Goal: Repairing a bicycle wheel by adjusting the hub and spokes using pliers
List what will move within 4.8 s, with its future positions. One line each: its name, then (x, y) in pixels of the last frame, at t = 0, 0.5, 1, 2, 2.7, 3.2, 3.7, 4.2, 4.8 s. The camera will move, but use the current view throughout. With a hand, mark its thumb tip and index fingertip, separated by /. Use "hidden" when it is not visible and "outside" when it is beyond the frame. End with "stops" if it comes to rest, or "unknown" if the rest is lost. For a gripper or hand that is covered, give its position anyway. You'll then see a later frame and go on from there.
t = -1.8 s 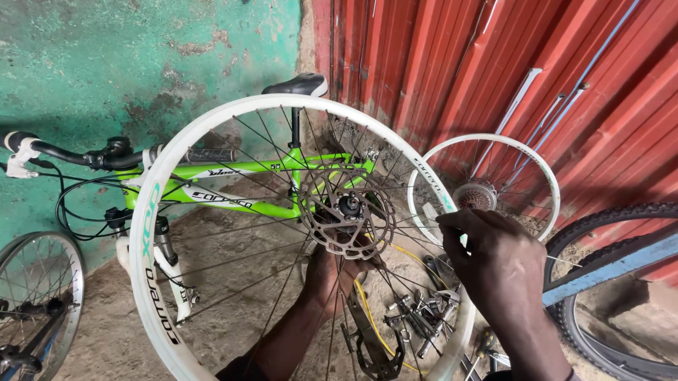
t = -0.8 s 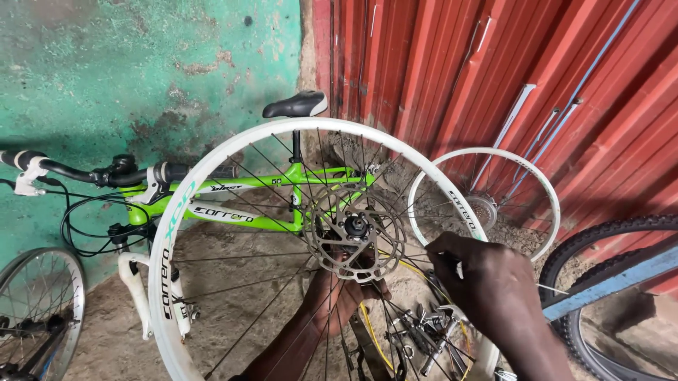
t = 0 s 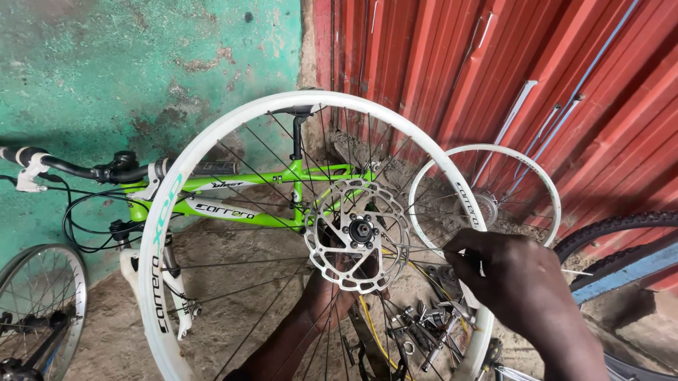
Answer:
white bicycle wheel with disc rotor: (323, 246) (310, 236) (298, 236) (293, 237) (287, 235) (291, 237) (290, 238) (289, 229) (286, 228)
thin metal spoke: (477, 256) (469, 240) (429, 222) (421, 239) (426, 241) (424, 243) (430, 255) (437, 246) (447, 235)
left hand: (344, 247)/(373, 245) (332, 245)/(365, 239) (324, 245)/(348, 233) (312, 240)/(347, 229) (316, 250)/(358, 255) (320, 250)/(352, 240) (326, 256)/(348, 250) (326, 281)/(343, 273) (301, 319)/(317, 305)
right hand: (457, 257)/(453, 256) (454, 247)/(458, 245) (428, 230)/(415, 230) (411, 235)/(412, 247) (413, 232)/(414, 248) (402, 237)/(405, 258) (378, 255)/(388, 240) (381, 258)/(389, 245) (418, 231)/(410, 222)

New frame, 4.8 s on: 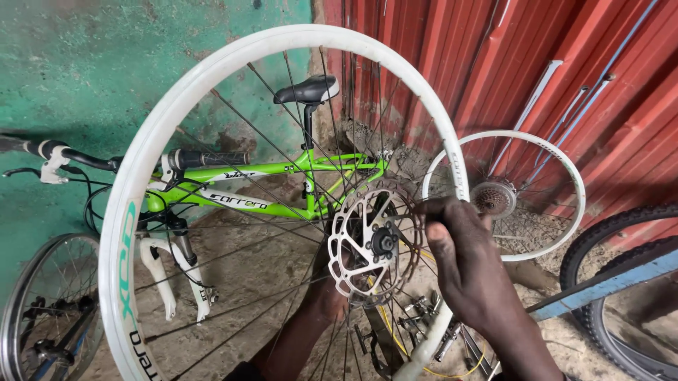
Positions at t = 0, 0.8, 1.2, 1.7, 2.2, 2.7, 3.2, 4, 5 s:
white bicycle wheel with disc rotor: (297, 224) (313, 234) (315, 237) (304, 234) (295, 232) (325, 238) (286, 231) (320, 237) (170, 220)
thin metal spoke: (461, 233) (511, 229) (472, 236) (468, 240) (460, 249) (464, 237) (468, 225) (560, 217) outside
left hand: (313, 316)/(328, 302) (341, 270)/(354, 252) (339, 255)/(365, 236) (347, 262)/(365, 247) (351, 258)/(361, 254) (370, 229)/(382, 235) (334, 218)/(359, 215) (353, 238)/(371, 224) (245, 198)/(248, 178)
right hand: (431, 229)/(422, 218) (410, 231)/(426, 234) (398, 242)/(415, 247) (392, 247)/(408, 250) (376, 260)/(385, 228) (412, 245)/(423, 219) (471, 229)/(466, 225) (607, 198)/(563, 212) (671, 189)/(667, 178)

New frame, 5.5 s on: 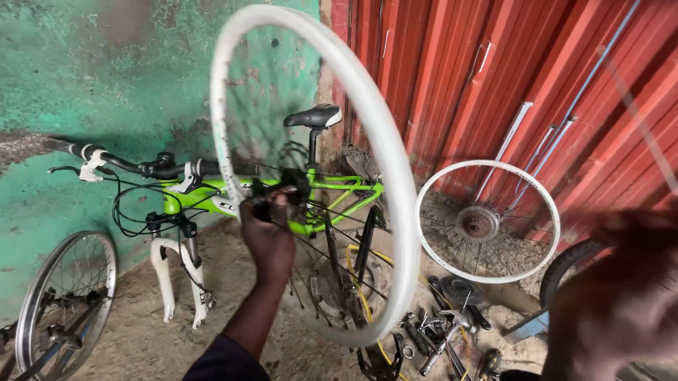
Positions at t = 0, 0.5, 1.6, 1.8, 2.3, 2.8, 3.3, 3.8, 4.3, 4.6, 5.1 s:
white bicycle wheel with disc rotor: (312, 178) (399, 226) (343, 309) (335, 306) (316, 323) (319, 299) (322, 319) stops
thin metal spoke: (641, 125) (505, 280) (454, 273) (426, 255) (371, 293) (375, 287) (368, 292) (390, 268) (378, 262) (397, 248) (411, 251)
left hand: (281, 198)/(271, 197) (360, 231)/(338, 213) (319, 315)/(327, 312) (301, 312)/(309, 300) (282, 316)/(301, 296) (302, 261)/(312, 254) (347, 286)/(352, 278) (350, 277)/(347, 286) (344, 255)/(344, 265) (354, 245)/(348, 250) (363, 252)/(364, 261)
right hand: (648, 243)/(641, 220) (560, 322)/(569, 332) (453, 237)/(441, 273) (420, 255)/(407, 284) (377, 279)/(364, 303) (387, 270)/(375, 287) (375, 277)/(365, 294) (398, 251)/(378, 268) (378, 262)/(382, 272) (383, 247)/(385, 247) (373, 254)/(385, 258)

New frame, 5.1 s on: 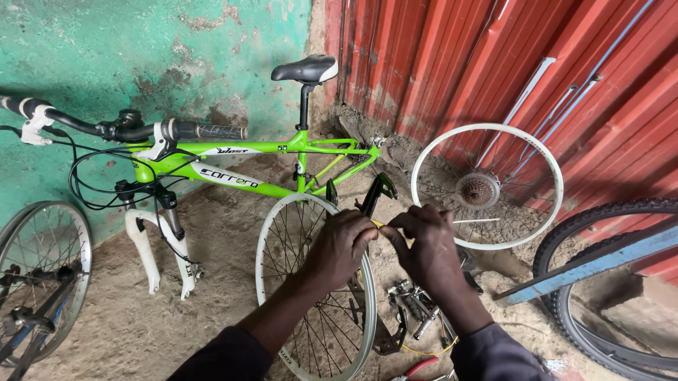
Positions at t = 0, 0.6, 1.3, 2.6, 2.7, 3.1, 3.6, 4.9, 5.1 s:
thin metal spoke: (424, 223) (376, 212) (375, 212) (409, 254) (403, 260) (370, 221) (347, 216) (358, 223) (358, 223)
red-handled pliers: (416, 370) (416, 370) (416, 370) (431, 351) (450, 320) (480, 227) (396, 246) (389, 255) (388, 259)
left hand: (370, 225)/(370, 233) (364, 201)/(383, 209) (363, 194)/(383, 208) (410, 259)/(421, 253) (403, 262)/(414, 261) (364, 232)/(372, 228) (345, 223)/(346, 212) (358, 228)/(359, 220) (359, 226)/(355, 222)
right hand: (381, 227)/(394, 231) (379, 210)/(382, 228) (381, 219)/(379, 223) (439, 348)/(444, 343) (465, 318)/(468, 319) (472, 229)/(462, 249) (396, 272)/(395, 262) (385, 272)/(391, 256) (381, 269)/(384, 291)

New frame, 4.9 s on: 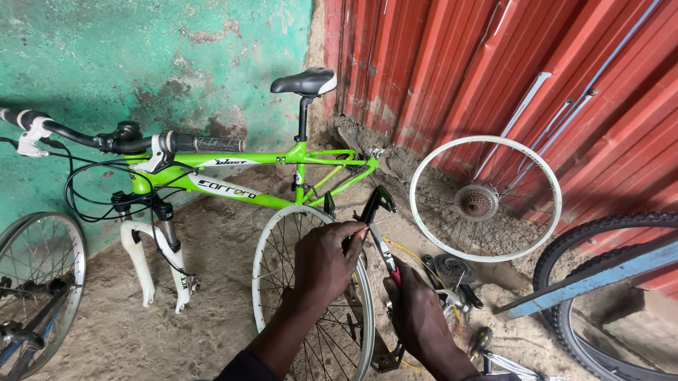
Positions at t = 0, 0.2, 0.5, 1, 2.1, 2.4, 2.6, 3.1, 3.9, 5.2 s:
thin metal spoke: (358, 231) (358, 231) (364, 227) (367, 231) (371, 230) (372, 229) (368, 230) (372, 229) (373, 231) (359, 239)
red-handled pliers: (390, 265) (390, 268) (389, 275) (391, 282) (396, 273) (397, 274) (393, 273) (396, 275) (394, 277) (376, 289)
left hand: (359, 236)/(359, 228) (360, 234)/(355, 229) (362, 230)/(362, 241) (362, 234)/(367, 243) (366, 235)/(375, 233) (366, 236)/(375, 232) (368, 236)/(371, 238) (371, 236)/(371, 254) (374, 238)/(372, 256) (358, 219)/(357, 253)
right hand: (387, 283)/(393, 265) (382, 280)/(385, 303) (380, 289)/(374, 306) (380, 291)/(369, 310) (386, 286)/(385, 302) (386, 286)/(384, 296) (387, 286)/(387, 299) (385, 290)/(388, 306) (388, 294)/(392, 298) (369, 305)/(372, 319)

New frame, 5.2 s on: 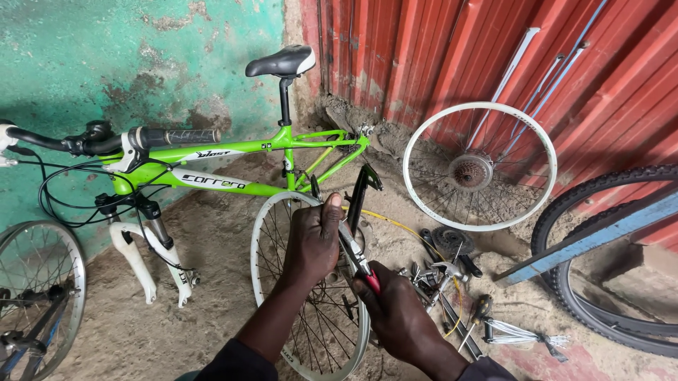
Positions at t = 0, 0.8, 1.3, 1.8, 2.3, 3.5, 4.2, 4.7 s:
thin metal spoke: (340, 220) (336, 224) (336, 226) (337, 227) hidden (353, 216) stops
red-handled pliers: (364, 269) (362, 278) (364, 274) (364, 274) (357, 281) (386, 258) (380, 273) (381, 273)
left hand: (336, 199)/(340, 235) (333, 205)/(338, 236) (335, 206)/(352, 242) (334, 208)/(349, 242) (314, 196)/(331, 237) (349, 219)/(352, 236) stops
right hand: (356, 285)/(360, 300) (351, 296)/(356, 317) (357, 294)/(357, 300) (359, 294)/(359, 302) (347, 299)/(350, 316) (377, 270)/(364, 279) (372, 280)/(363, 300) (378, 282)/(372, 298)

